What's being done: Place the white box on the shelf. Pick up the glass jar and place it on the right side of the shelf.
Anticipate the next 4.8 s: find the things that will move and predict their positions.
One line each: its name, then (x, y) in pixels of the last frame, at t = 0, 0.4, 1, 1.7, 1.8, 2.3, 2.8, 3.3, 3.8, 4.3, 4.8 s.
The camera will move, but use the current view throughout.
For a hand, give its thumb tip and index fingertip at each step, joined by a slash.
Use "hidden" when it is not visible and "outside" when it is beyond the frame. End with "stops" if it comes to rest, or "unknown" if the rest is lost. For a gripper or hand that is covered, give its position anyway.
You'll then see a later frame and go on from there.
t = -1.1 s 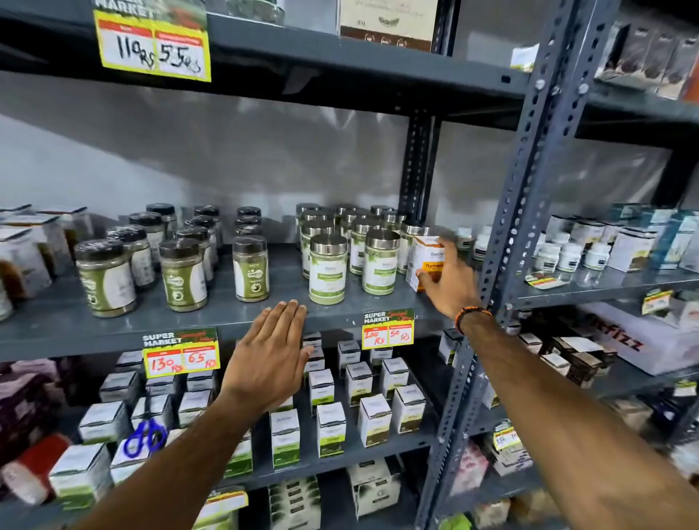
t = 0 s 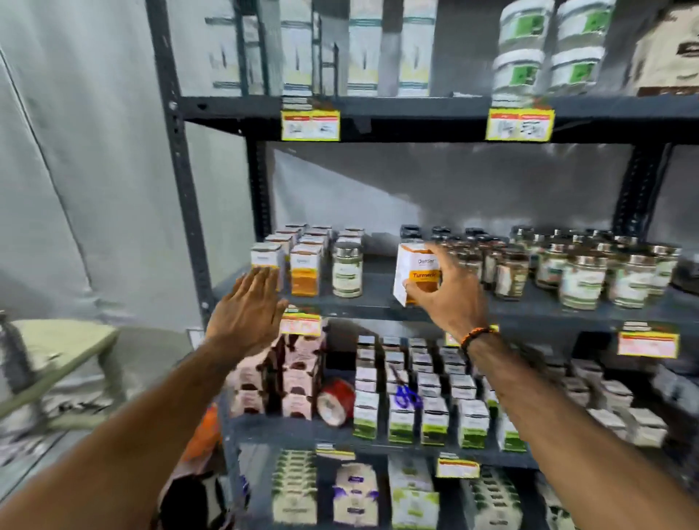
white and orange turmeric box: (417, 274) (381, 272) (376, 276) stops
glass jar with steel lid and green-white label: (347, 270) (347, 270) (347, 270) (344, 271) (345, 270) (359, 245) (564, 263) outside outside (694, 291) (684, 285)
left hand: (281, 302)/(267, 279) (248, 310)/(241, 294) (246, 311)/(242, 290) (247, 312)/(242, 289) (247, 312)/(242, 290) (243, 309)/(237, 287) (438, 312)/(428, 283) (577, 323)/(552, 304) (577, 328)/(555, 304) stops
right hand: (407, 282)/(425, 247) (364, 274)/(387, 241) (361, 281)/(383, 246) (328, 255)/(350, 244) (327, 253)/(349, 243) (347, 222)/(370, 213) (565, 237)/(572, 220) outside outside (685, 321)/outside (679, 316)/(686, 299)

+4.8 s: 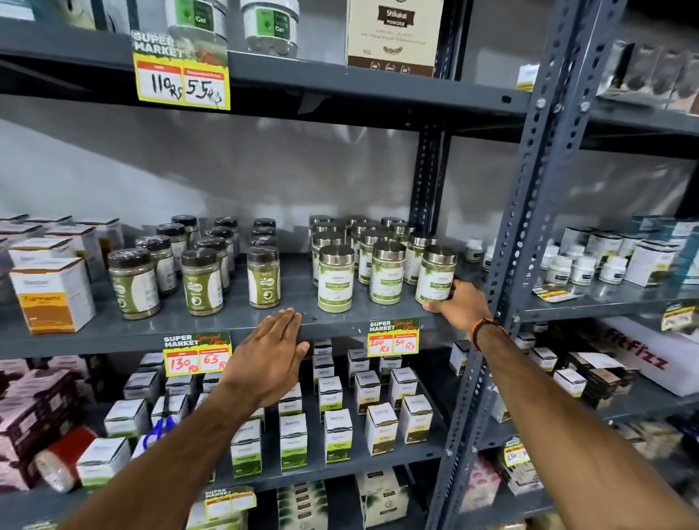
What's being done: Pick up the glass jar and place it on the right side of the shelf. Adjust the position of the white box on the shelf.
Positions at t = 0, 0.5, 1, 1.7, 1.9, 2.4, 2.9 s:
white and orange turmeric box: (52, 295) (52, 295) (52, 295) (52, 295) (52, 295) (51, 294) (33, 292)
left hand: (305, 339)/(297, 308) (304, 339)/(296, 309) (290, 348)/(287, 313) outside outside outside outside
right hand: (423, 309)/(434, 291) (419, 305)/(439, 292) (422, 308)/(445, 292) outside/(48, 251) outside/(37, 245) (2, 294)/(54, 252) outside/(18, 259)

